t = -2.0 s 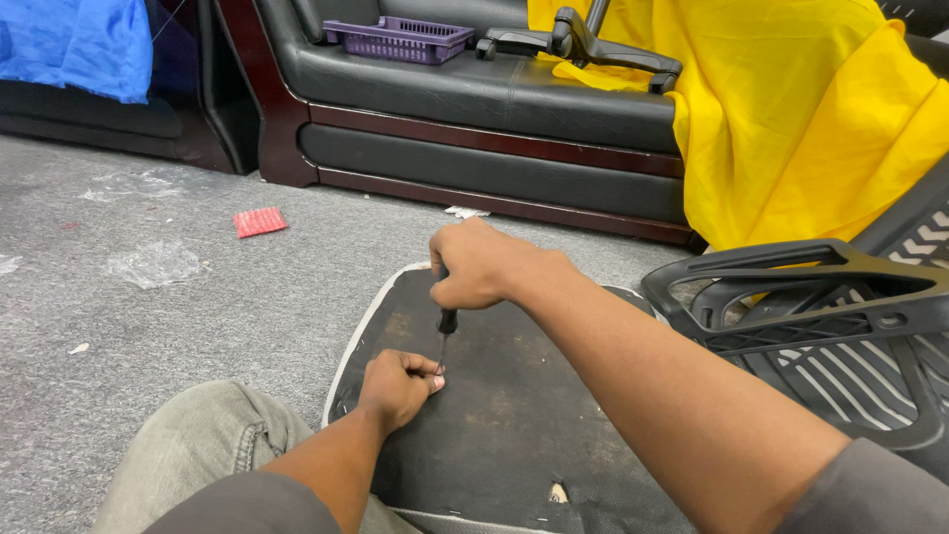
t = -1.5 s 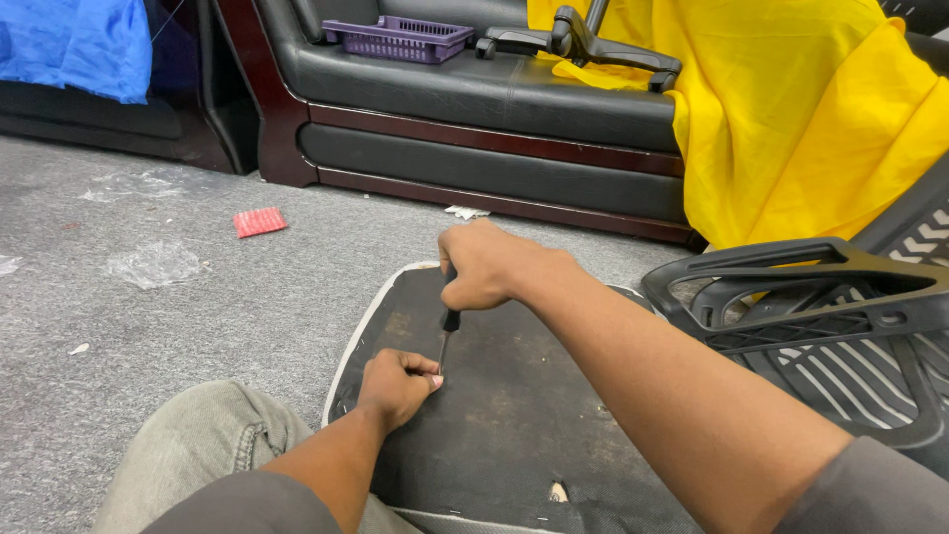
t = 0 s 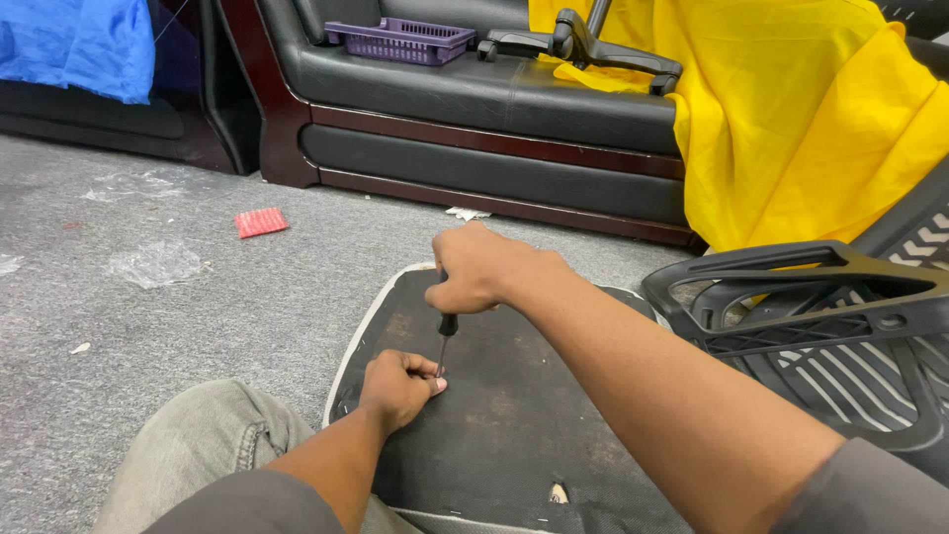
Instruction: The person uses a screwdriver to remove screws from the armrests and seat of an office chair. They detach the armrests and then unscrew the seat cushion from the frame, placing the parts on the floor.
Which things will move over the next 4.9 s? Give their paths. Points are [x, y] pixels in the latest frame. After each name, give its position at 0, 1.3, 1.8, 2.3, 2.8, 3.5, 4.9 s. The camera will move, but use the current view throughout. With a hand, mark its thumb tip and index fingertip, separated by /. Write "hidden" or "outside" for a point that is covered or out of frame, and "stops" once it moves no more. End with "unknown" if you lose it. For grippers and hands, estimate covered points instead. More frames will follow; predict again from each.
right hand: [442, 298]/[471, 294] [420, 289]/[443, 264] [424, 289]/[456, 283] [426, 288]/[456, 284] [430, 287]/[466, 293] [442, 292]/[457, 275] [443, 295]/[449, 275]

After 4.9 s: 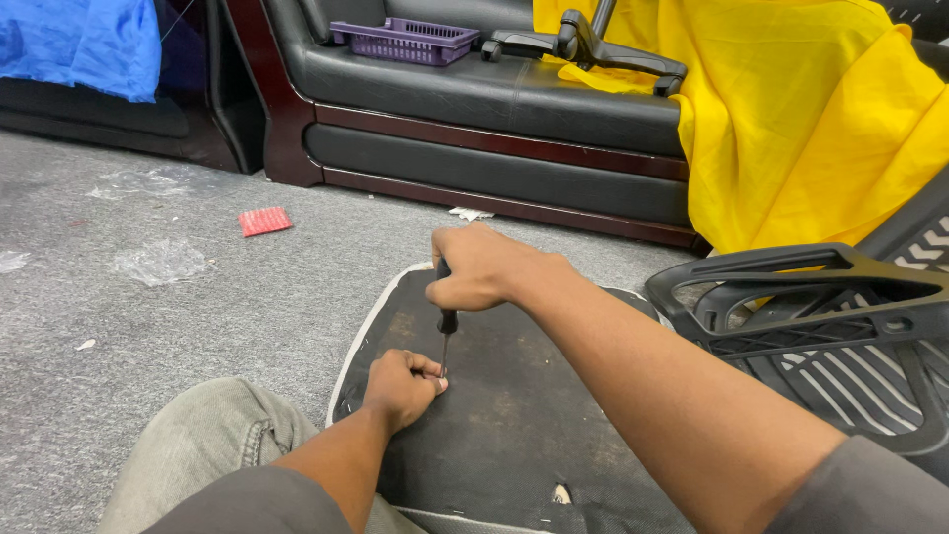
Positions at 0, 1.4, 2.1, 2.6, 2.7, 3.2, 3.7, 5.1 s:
right hand: [447, 295]/[453, 274] [423, 292]/[435, 266] [420, 294]/[456, 281] [416, 292]/[452, 276] [416, 291]/[455, 279] [431, 282]/[450, 268] [421, 288]/[455, 276] [445, 283]/[455, 268]

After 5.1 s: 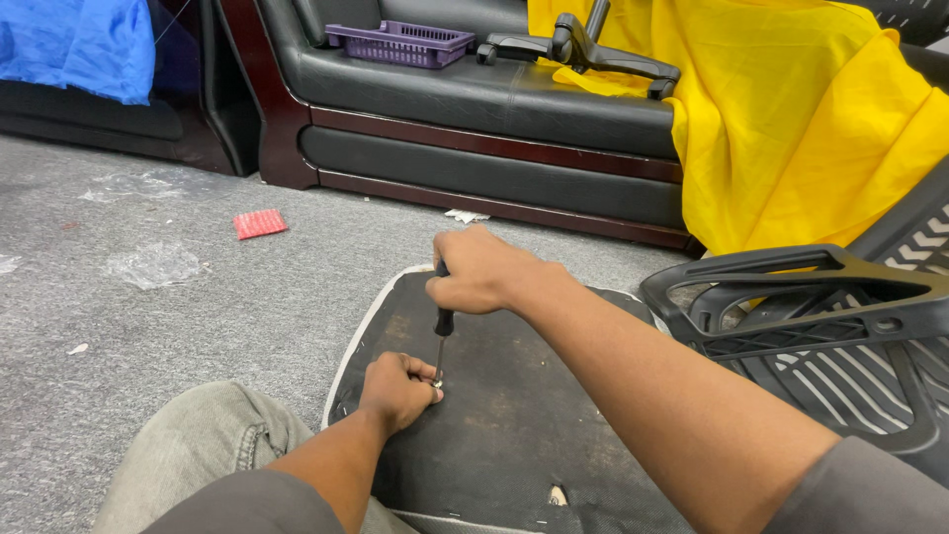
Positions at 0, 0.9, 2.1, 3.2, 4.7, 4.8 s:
left hand: [436, 393]/[434, 379] [439, 390]/[436, 373] [432, 386]/[422, 382] [436, 376]/[433, 370] stops
right hand: [439, 285]/[448, 270] [424, 279]/[463, 298] [452, 289]/[467, 285] [444, 289]/[462, 280] [445, 288]/[468, 280] [458, 290]/[453, 265]

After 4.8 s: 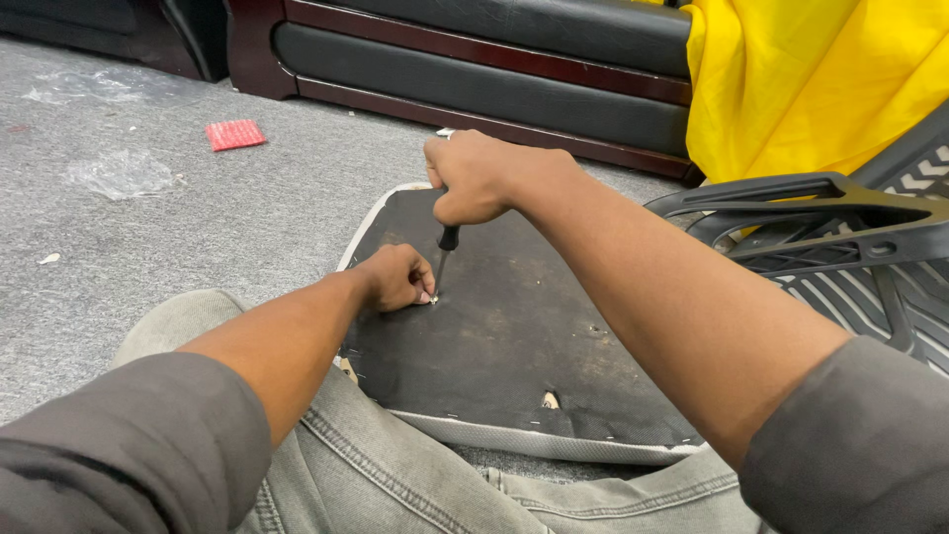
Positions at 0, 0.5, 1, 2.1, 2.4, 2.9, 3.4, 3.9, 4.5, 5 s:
black-handled screwdriver: [449, 236] [453, 238] [453, 236] [442, 241] [442, 241] [437, 233] stops
right hand: [455, 209]/[450, 183] [447, 199]/[478, 208] [450, 206]/[465, 194] [440, 204]/[445, 189] [454, 212]/[451, 197] [430, 208]/[432, 187] [440, 207]/[431, 181] [437, 208]/[456, 196] [425, 210]/[460, 201] [434, 212]/[464, 209]

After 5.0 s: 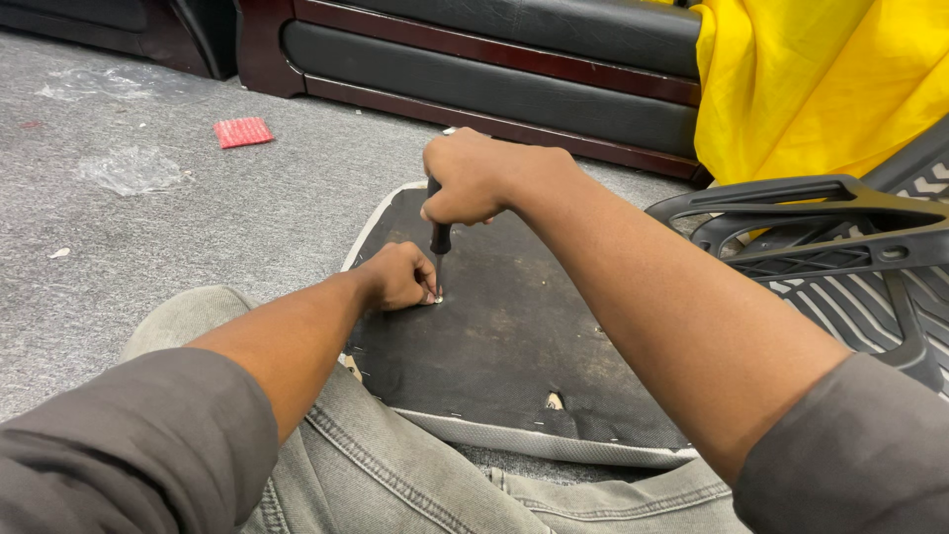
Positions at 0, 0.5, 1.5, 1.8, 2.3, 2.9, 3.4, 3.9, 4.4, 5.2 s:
right hand: [441, 211]/[471, 209] [449, 203]/[482, 215] [433, 198]/[469, 208] [437, 201]/[462, 190] [435, 196]/[467, 193] [442, 215]/[461, 204] [449, 214]/[447, 186] [451, 207]/[455, 188] [449, 205]/[457, 179] [427, 203]/[462, 180]

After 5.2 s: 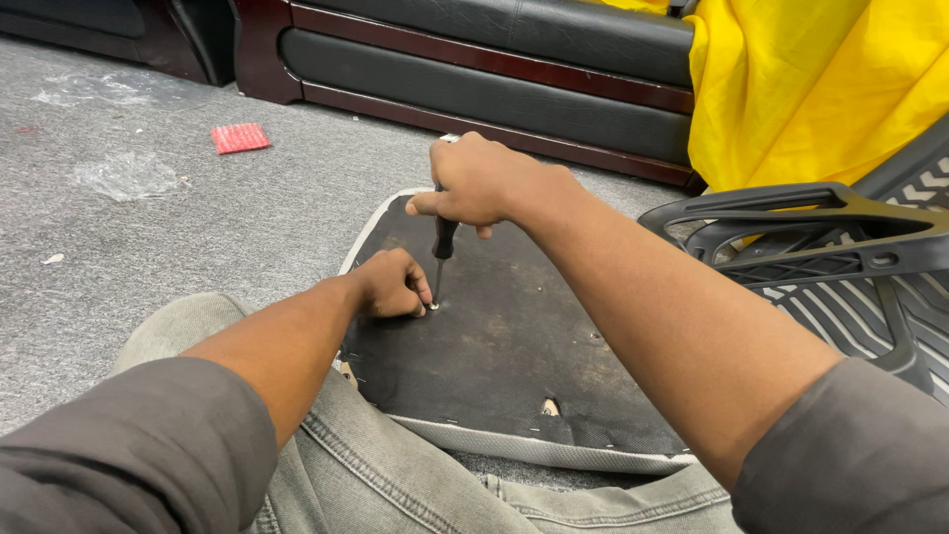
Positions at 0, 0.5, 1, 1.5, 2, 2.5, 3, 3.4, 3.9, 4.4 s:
right hand: [419, 209]/[455, 185] [427, 215]/[461, 193] [433, 227]/[454, 202] [428, 223]/[442, 198] [442, 217]/[441, 191] [432, 210]/[443, 194] [442, 202]/[457, 207] [450, 200]/[469, 214] [431, 210]/[443, 196] [446, 215]/[443, 190]

